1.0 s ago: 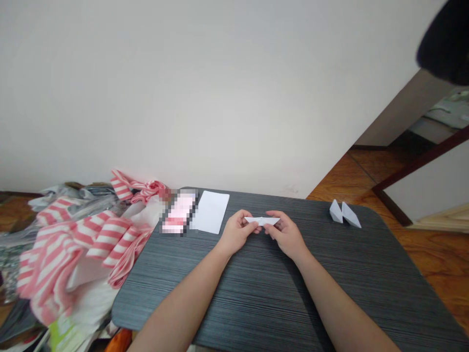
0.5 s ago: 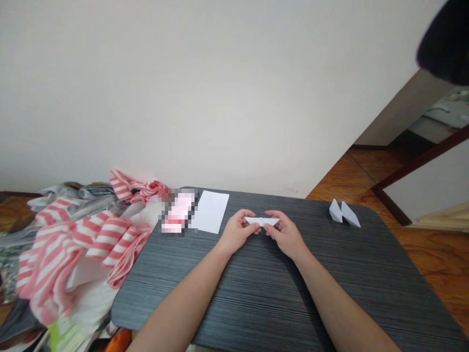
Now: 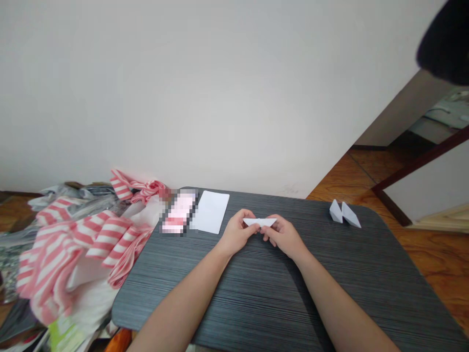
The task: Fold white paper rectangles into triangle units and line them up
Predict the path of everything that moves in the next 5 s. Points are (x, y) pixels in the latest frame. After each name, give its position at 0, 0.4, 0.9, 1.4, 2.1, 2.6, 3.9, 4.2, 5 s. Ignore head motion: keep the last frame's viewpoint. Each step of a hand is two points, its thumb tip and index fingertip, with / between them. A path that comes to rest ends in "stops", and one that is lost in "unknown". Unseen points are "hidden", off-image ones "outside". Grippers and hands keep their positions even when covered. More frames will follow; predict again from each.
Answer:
left hand: (259, 225)/(255, 220) (259, 226)/(256, 222) (260, 225)/(257, 216) (259, 225)/(256, 218) (259, 223)/(254, 216) (259, 224)/(258, 217) (257, 221)/(262, 228) (253, 218)/(260, 226) (261, 225)/(261, 229)
right hand: (263, 228)/(264, 223) (264, 229)/(264, 233) (264, 227)/(263, 230) (266, 226)/(265, 231) (268, 223)/(266, 230) (269, 223)/(266, 231) (279, 216)/(272, 221) (276, 217)/(271, 223) (266, 227)/(265, 232)

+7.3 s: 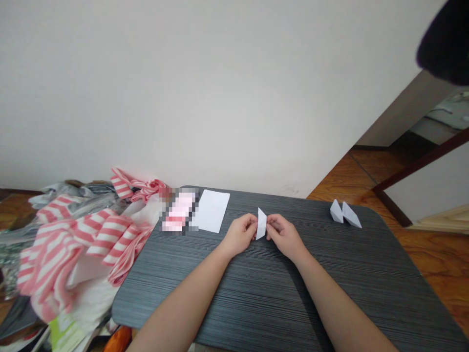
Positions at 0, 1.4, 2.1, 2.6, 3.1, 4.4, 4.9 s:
folded white paper boat: (261, 224) (261, 224) (259, 224) (259, 226) (266, 228) (324, 206) (324, 207)
right hand: (267, 227)/(266, 224) (268, 228)/(264, 228) (269, 228)/(264, 227) (273, 224)/(267, 219) (273, 225)/(266, 223) (326, 216)/(324, 214) (325, 217)/(327, 212)

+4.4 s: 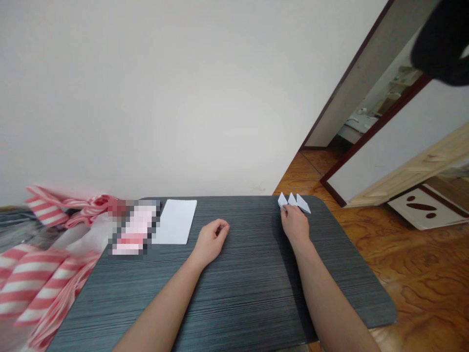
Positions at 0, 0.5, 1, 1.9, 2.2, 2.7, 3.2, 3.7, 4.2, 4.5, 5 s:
white paper sheet: (175, 221) (175, 221) (175, 221) (176, 216) (177, 212) (199, 204) (231, 223) (231, 225) (186, 215) (184, 220) (179, 223)
right hand: (284, 209)/(284, 208) (284, 210)/(285, 205) (249, 232)/(246, 212) (246, 235)/(242, 218) (247, 234)/(242, 218) (247, 234)/(243, 218) (250, 228)/(242, 221) (251, 226)/(254, 232) stops

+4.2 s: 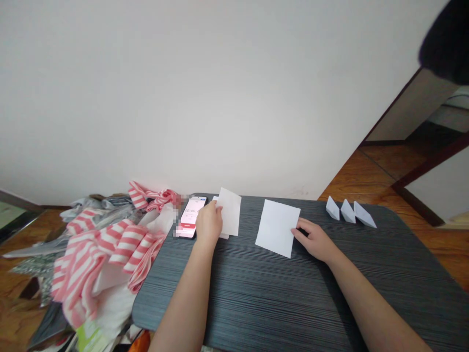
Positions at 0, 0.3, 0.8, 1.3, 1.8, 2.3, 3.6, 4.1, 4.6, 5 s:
left hand: (220, 207)/(217, 202) (217, 210)/(213, 201) (263, 223)/(262, 214) (263, 223)/(265, 223) (262, 224)/(263, 222) (261, 221)/(267, 220) (267, 226)/(267, 220) (263, 223)/(262, 212) (264, 223)/(265, 229) (263, 221)/(262, 228)
right hand: (294, 231)/(293, 235) (294, 231)/(294, 235) (295, 230)/(296, 236) (293, 230)/(291, 232) (289, 225)/(287, 228) (294, 227)/(285, 224) (291, 225)/(289, 214) (289, 226)/(288, 214) (291, 225)/(291, 212) (289, 227)/(288, 214)

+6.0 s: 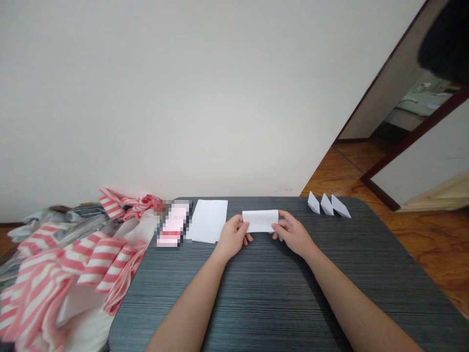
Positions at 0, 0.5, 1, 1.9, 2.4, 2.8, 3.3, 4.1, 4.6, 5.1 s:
white paper sheet: (260, 221) (270, 242) (272, 249) (271, 246) (268, 241) (264, 232) (259, 226) (257, 223) (262, 229) (257, 224)
left hand: (249, 223)/(248, 228) (258, 236)/(257, 241) (258, 239)/(256, 245) (257, 236)/(257, 242) (254, 228)/(257, 232) (253, 228)/(254, 235) (248, 222)/(249, 231) (252, 224)/(253, 232) (255, 228)/(255, 237) (251, 224)/(252, 232)
right hand: (274, 225)/(272, 214) (271, 234)/(263, 231) (268, 234)/(264, 237) (268, 230)/(269, 239) (271, 228)/(272, 238) (272, 223)/(270, 233) (271, 227)/(270, 238) (271, 227)/(269, 237) (272, 226)/(273, 236) (269, 229)/(267, 239)

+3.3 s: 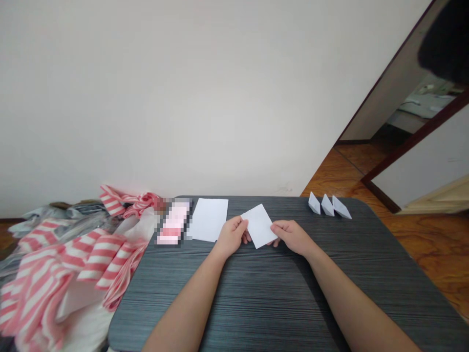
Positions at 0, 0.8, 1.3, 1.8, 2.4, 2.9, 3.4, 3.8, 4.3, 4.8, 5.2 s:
white paper sheet: (259, 226) (257, 222) (262, 229) (258, 224) (264, 234) (265, 235) (259, 228) (259, 232) (259, 229) stops
left hand: (248, 221)/(249, 230) (252, 224)/(253, 231) (255, 228)/(255, 237) (251, 224)/(252, 232) (256, 231)/(254, 241) (257, 232)/(253, 242) (252, 224)/(255, 223) (248, 222)/(254, 225) (252, 224)/(252, 224) (253, 224)/(250, 212) (254, 226)/(254, 227)
right hand: (271, 227)/(269, 238) (271, 227)/(269, 237) (272, 226)/(273, 236) (269, 229)/(267, 239) (273, 225)/(278, 237) (275, 221)/(277, 233) (271, 229)/(265, 231) (274, 229)/(264, 228) (269, 231)/(263, 222) stops

